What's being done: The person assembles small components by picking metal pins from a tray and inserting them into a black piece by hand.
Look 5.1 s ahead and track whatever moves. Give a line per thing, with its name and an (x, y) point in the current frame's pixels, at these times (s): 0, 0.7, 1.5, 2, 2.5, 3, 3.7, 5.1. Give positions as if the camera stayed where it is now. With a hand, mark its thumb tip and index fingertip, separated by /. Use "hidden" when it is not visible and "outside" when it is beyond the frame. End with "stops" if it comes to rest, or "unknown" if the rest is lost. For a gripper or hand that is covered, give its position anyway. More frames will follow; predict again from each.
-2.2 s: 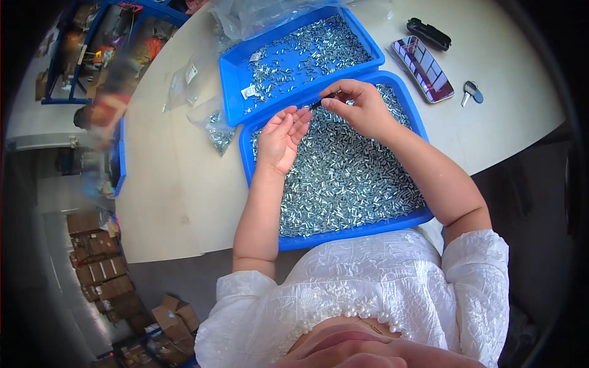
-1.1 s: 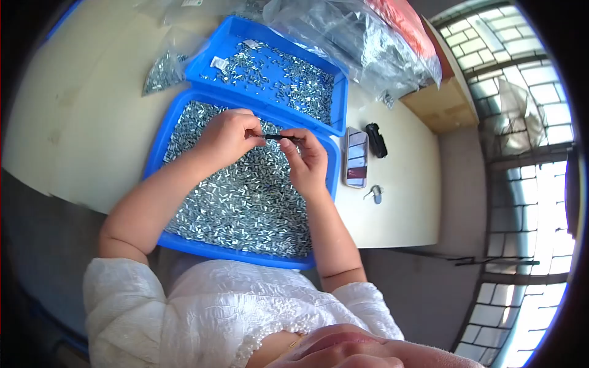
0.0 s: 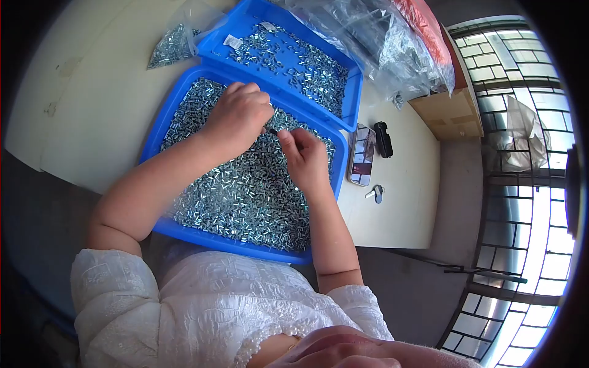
thin black rod tool: (273, 132) (290, 130) (299, 138) (308, 123) (301, 122) (303, 128) (295, 130) (294, 131)
left hand: (261, 123)/(258, 123) (276, 129)/(277, 122) (276, 129)/(276, 125) (281, 117)/(282, 113) (283, 119)/(279, 119) (283, 123)/(280, 116) (285, 127)/(281, 120) (287, 128)/(281, 121)
right hand: (281, 134)/(287, 146) (297, 132)/(299, 136) (296, 141)/(300, 134) (312, 129)/(313, 122) (305, 128)/(308, 122) (310, 124)/(302, 139) (304, 126)/(299, 124) (295, 136)/(296, 134)

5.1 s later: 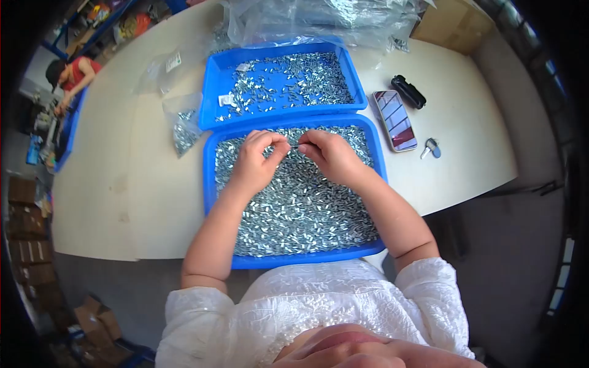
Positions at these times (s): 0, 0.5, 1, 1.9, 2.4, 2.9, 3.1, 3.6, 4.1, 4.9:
thin black rod tool: (299, 145) (297, 145) (305, 145) (309, 144) (304, 147) (301, 136) (302, 136) (303, 137) (312, 126) (336, 139)
left hand: (289, 147)/(283, 144) (286, 145)/(281, 146) (285, 150)/(281, 131) (288, 149)/(289, 139) (283, 146)/(282, 134) (289, 146)/(277, 123) (288, 146)/(279, 123) (286, 146)/(278, 124) (278, 139)/(278, 121) (343, 105)/(343, 90)
right hand: (302, 149)/(304, 146) (300, 151)/(301, 148) (301, 152)/(301, 144) (306, 150)/(307, 143) (309, 151)/(307, 145) (307, 137)/(307, 134) (309, 136)/(308, 130) (310, 127)/(312, 139) (315, 128)/(317, 134) (338, 148)/(341, 141)

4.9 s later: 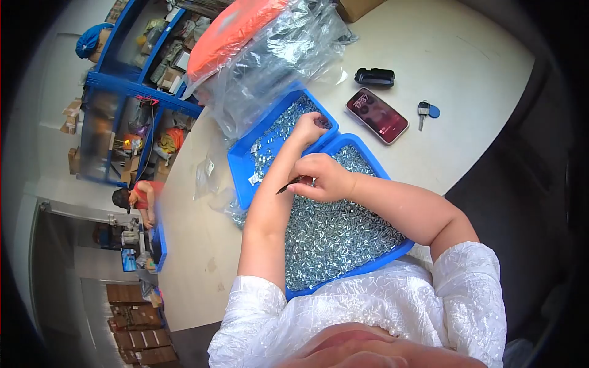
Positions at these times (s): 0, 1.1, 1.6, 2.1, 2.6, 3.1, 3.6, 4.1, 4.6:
thin black rod tool: (289, 185) (290, 165) (289, 176) (289, 190) (290, 193) (291, 195) (293, 190) (295, 188) (297, 193)
handful of small metal pins: (321, 121) (277, 157) (277, 205) (277, 203) (279, 204) (284, 204) hidden hidden hidden
left hand: (330, 133)/(325, 120) (271, 149)/(273, 143) (272, 196)/(273, 193) (287, 202)/(278, 194) (290, 202)/(280, 196) (291, 205)/(281, 197) (282, 198)/(289, 200) (285, 200)/(285, 199) (287, 202)/(286, 200)
right hand: (293, 190)/(295, 183) (294, 162)/(295, 163) (290, 175)/(295, 173) (291, 189)/(296, 185) (289, 187)/(302, 193) (289, 186)/(299, 195) (293, 186)/(298, 189) (297, 189)/(294, 185) (299, 193)/(302, 189)

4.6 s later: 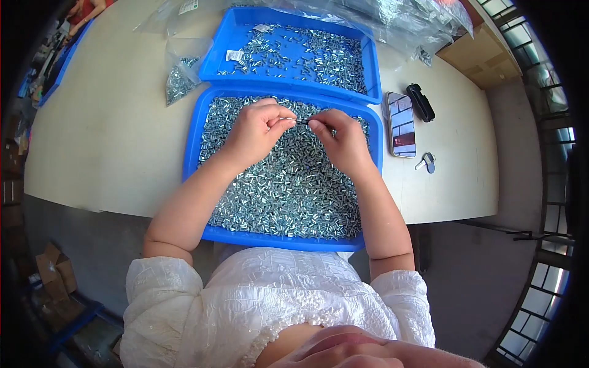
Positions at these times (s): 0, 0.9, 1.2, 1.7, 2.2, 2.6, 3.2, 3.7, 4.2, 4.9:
thin black rod tool: (305, 121) (319, 121) (314, 115) (311, 115) (312, 120) (308, 122) (305, 124) (305, 126) (305, 125) (313, 126)
left hand: (292, 123)/(291, 119) (287, 112)/(285, 130) (295, 120)/(296, 118) (291, 122)/(292, 112) (289, 123)/(288, 116) (291, 127)/(288, 122) stops
right hand: (311, 125)/(313, 122) (319, 127)/(324, 121) (317, 119)/(319, 113) (328, 100)/(316, 121) (314, 124)/(314, 121) (305, 130)/(310, 129) (302, 129)/(308, 128) (306, 132)/(310, 124) (312, 131)/(315, 126) (312, 133)/(317, 125)

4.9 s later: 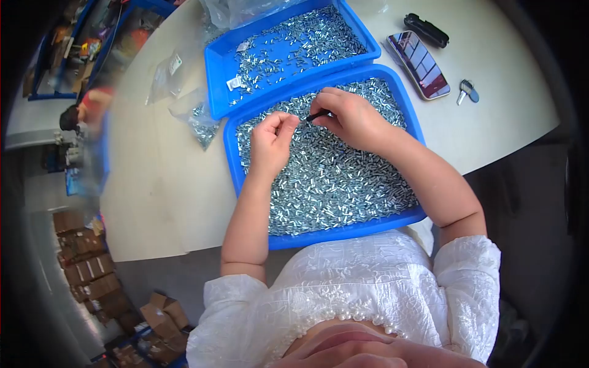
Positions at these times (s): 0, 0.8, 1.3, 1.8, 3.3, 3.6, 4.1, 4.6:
thin black rod tool: (317, 115) (316, 113) (317, 112) (317, 114) (311, 112) (308, 115) (310, 114) (317, 95)
left hand: (302, 123)/(297, 120) (301, 125)/(293, 119) (301, 128)/(296, 123) (302, 126)/(297, 123) (298, 126)/(292, 120) (301, 128)/(292, 124) (300, 127)/(289, 126) (280, 112)/(283, 105)
right hand: (320, 121)/(319, 112) (318, 119)/(317, 110) (318, 120)/(318, 111) (313, 118)/(312, 112) (315, 103)/(329, 114) (313, 106)/(324, 109) (315, 109)/(326, 119) (323, 96)/(325, 94)

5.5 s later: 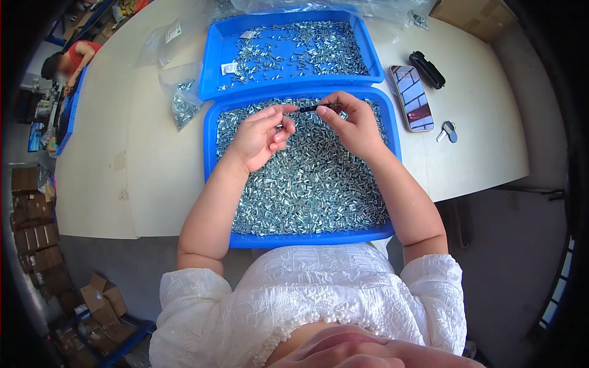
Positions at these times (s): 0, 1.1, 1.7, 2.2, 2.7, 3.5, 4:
thin black rod tool: (310, 109) (306, 121) (304, 127) (314, 113) (306, 122) (304, 123) (311, 122)
left hand: (280, 111)/(296, 113) (294, 129)/(283, 126) (296, 131)/(288, 129) (300, 132)/(290, 125) (300, 131)/(288, 125) (295, 128)/(284, 123) (294, 130)/(285, 125)
right hand: (318, 111)/(320, 107) (314, 116)/(326, 127) (311, 133)/(309, 122) (317, 116)/(319, 107) (315, 122)/(322, 120) (314, 126)/(323, 124) (308, 126)/(316, 119)

